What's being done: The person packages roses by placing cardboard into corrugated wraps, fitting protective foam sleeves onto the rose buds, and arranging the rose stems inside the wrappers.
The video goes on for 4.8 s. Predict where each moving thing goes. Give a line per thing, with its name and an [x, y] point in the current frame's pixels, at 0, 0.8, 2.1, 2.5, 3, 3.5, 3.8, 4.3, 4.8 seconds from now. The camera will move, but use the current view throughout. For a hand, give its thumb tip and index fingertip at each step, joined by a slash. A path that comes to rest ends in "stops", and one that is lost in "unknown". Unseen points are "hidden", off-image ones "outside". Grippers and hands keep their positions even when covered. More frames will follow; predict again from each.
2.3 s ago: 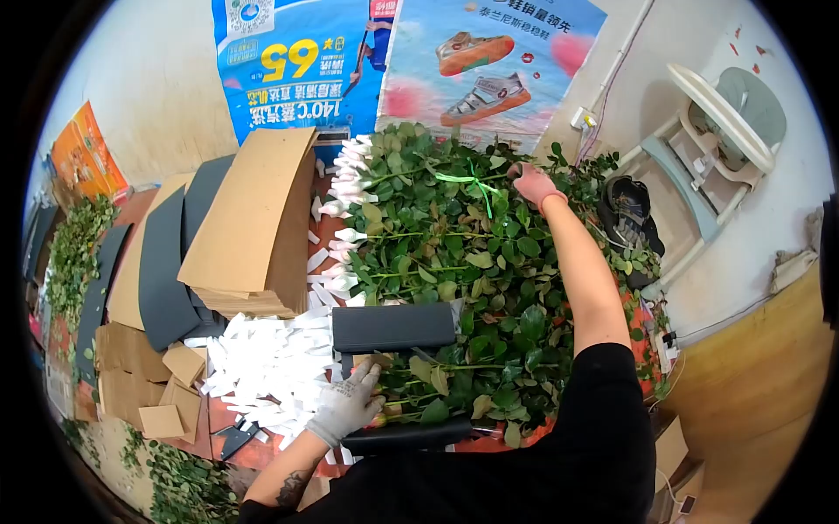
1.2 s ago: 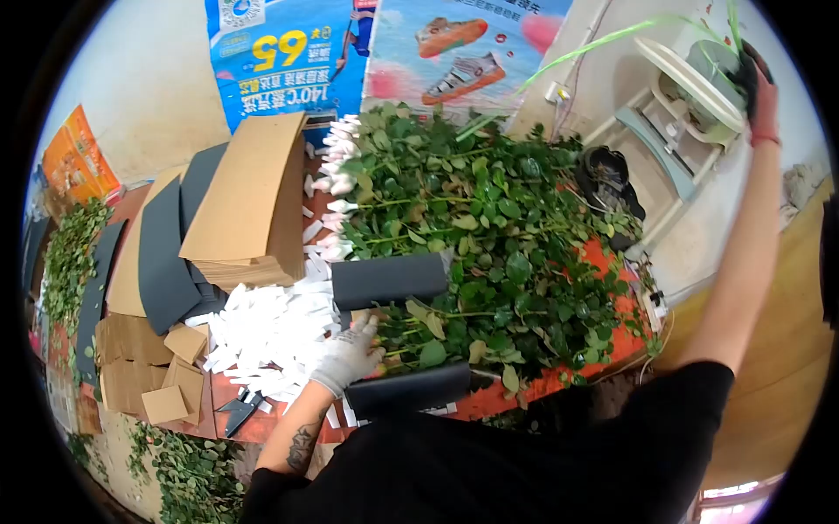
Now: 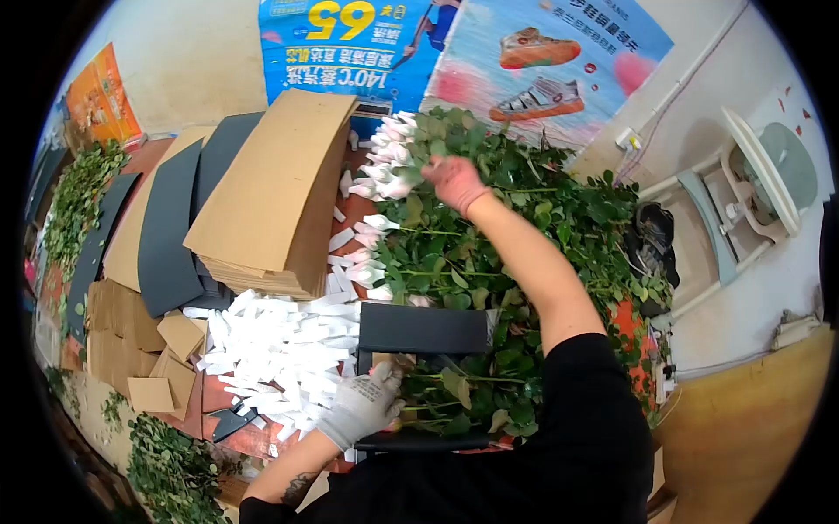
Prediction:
pink rose with leafy stem: [443, 176] [478, 355] [423, 360] [425, 364] [422, 362] stops
white foam bud sleeve: hidden [427, 351] [385, 352] [386, 354] [382, 355] [374, 356] hidden hidden hidden
left hand: [401, 405]/[395, 377] [391, 412]/[389, 381] [365, 362]/[362, 364] [380, 355]/[374, 364] [370, 354]/[366, 365] [347, 352]/[346, 364] [321, 387]/[321, 377] [395, 425]/[395, 402] [379, 388]/[394, 376]
right hand: [443, 174]/[435, 169] [499, 361]/[479, 348] [437, 370]/[421, 359] [434, 368]/[417, 357] [435, 367]/[419, 353] [433, 368]/[412, 355] [434, 367]/[417, 356] [421, 383]/[407, 368] [420, 388]/[410, 369]

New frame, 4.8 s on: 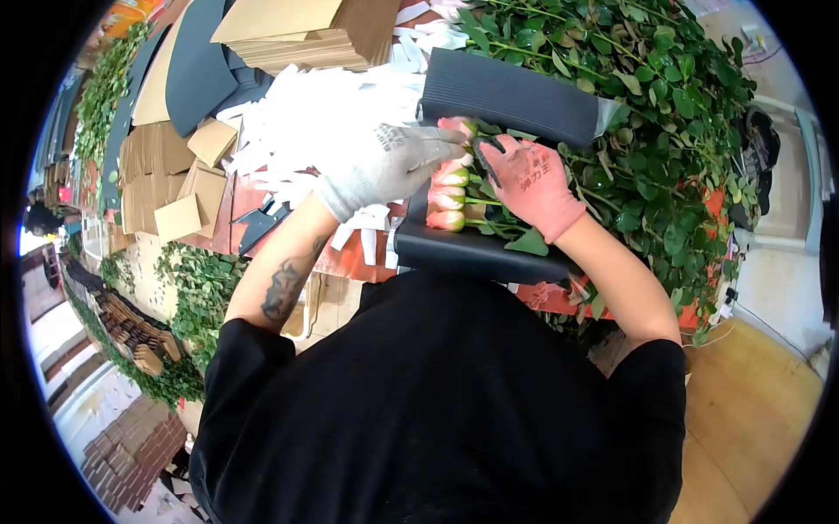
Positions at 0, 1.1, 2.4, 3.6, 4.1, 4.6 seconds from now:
small brown cardboard piece: [177, 217] [177, 217] [177, 217] [167, 223] [171, 198] [468, 173]
left hand: [440, 162]/[464, 148] [450, 202]/[462, 159] [436, 135]/[420, 107] [188, 205]/[175, 175] [177, 212]/[149, 178] [453, 182]/[458, 149]
right hand: [496, 178]/[487, 150] [464, 221]/[446, 186] [499, 214]/[495, 177] [495, 210]/[490, 162] [483, 202]/[479, 151] [489, 166]/[482, 124]

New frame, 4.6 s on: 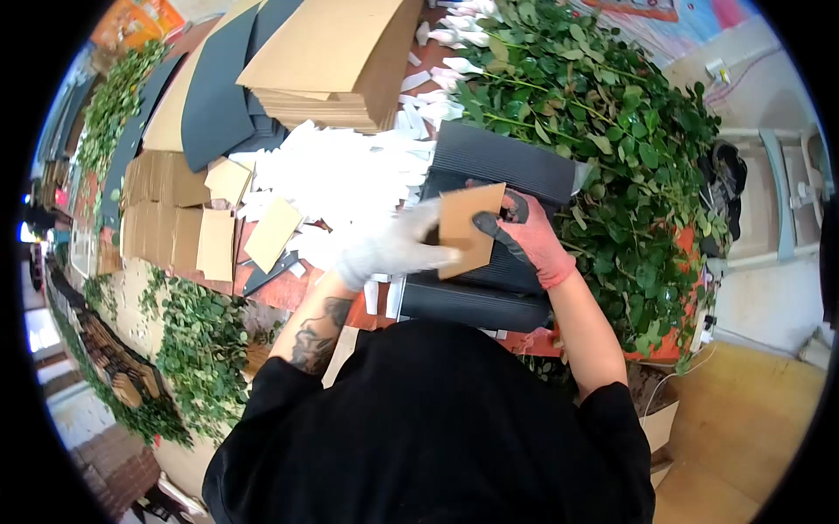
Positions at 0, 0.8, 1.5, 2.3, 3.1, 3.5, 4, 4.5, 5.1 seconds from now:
black corrugated wrap: [492, 233] [490, 235] [490, 226] [471, 238] [477, 234] stops
small brown cardboard piece: [468, 229] [471, 235] [466, 232] [449, 236] stops
small brown cardboard piece: [273, 234] [273, 234] [273, 234] [273, 234] [273, 234] [273, 234] [268, 233] [259, 233] [253, 222]
black plier stapler: [269, 272] [269, 272] [269, 272] [269, 272] [269, 272] [269, 272] [284, 278] [285, 280] [369, 158]
left hand: [459, 236]/[461, 209] [436, 191]/[433, 203] [456, 300]/[467, 264] [345, 195]/[341, 187] [429, 191]/[429, 189] [323, 243]/[316, 226] [266, 282]/[242, 262] [287, 293]/[293, 283] [357, 171]/[337, 132]
right hand: [485, 224]/[479, 188] [491, 224]/[494, 227] [489, 220]/[501, 218] [457, 248]/[463, 212] [462, 258]/[470, 220] stops

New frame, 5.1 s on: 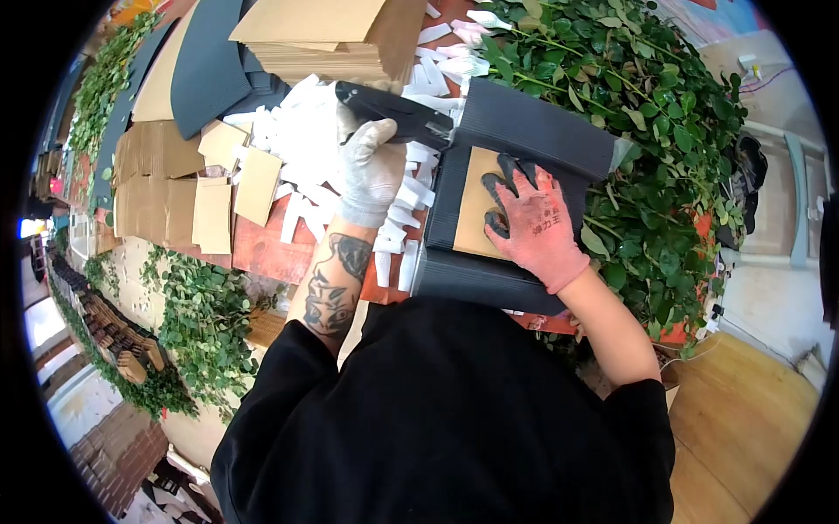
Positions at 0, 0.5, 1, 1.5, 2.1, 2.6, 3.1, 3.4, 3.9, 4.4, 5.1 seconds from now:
black plier stapler: [396, 114] [415, 100] [319, 125] [275, 243] stops
bunch of foam-sleeved roses: hidden hidden hidden hidden [593, 2] [593, 2] outside outside outside hidden [695, 14]
left hand: [384, 129]/[360, 83] [424, 103]/[408, 60] [332, 136]/[308, 92] [308, 252]/[315, 224] [421, 202]/[443, 170] [504, 38]/[513, 18] [529, 84]/[531, 55] [526, 90]/[527, 62] [527, 92]/[528, 64] [533, 75]/[532, 50] [616, 39]/outside
right hand: [490, 225]/[499, 186] [489, 227]/[499, 184] [493, 231]/[501, 185] [491, 234]/[497, 189] [561, 47]/[560, 38] [590, 80]/[583, 73] outside [578, 5]/outside outside unknown

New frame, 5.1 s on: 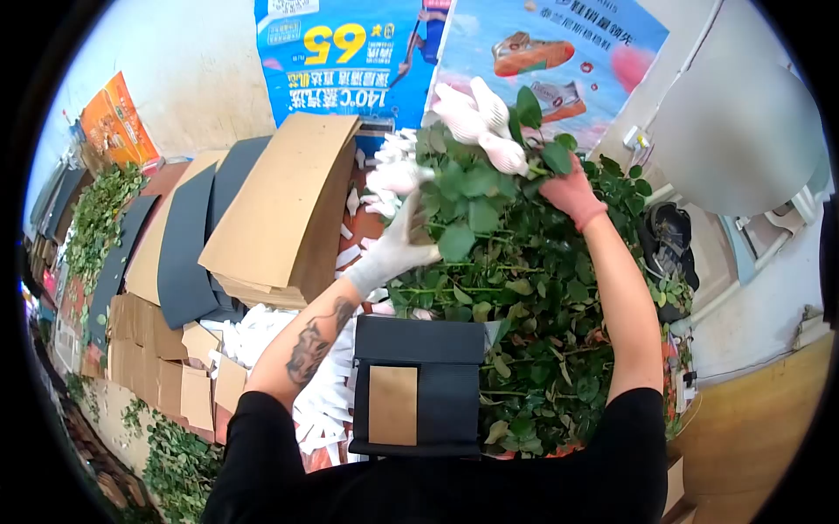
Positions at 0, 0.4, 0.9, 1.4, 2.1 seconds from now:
bunch of foam-sleeved roses: [531, 164] [564, 202] [717, 189] [823, 263] [549, 177]
single foam-sleeved rose: [452, 196] [478, 214] [392, 204] [388, 227] [487, 204]
left hand: [445, 254]/[426, 195] [522, 212]/[527, 191] [391, 174]/[402, 161] [374, 199]/[384, 200] [565, 257]/[559, 206]
right hand: [532, 181]/[521, 157] [574, 221]/[563, 180] [732, 201]/[736, 188] unknown

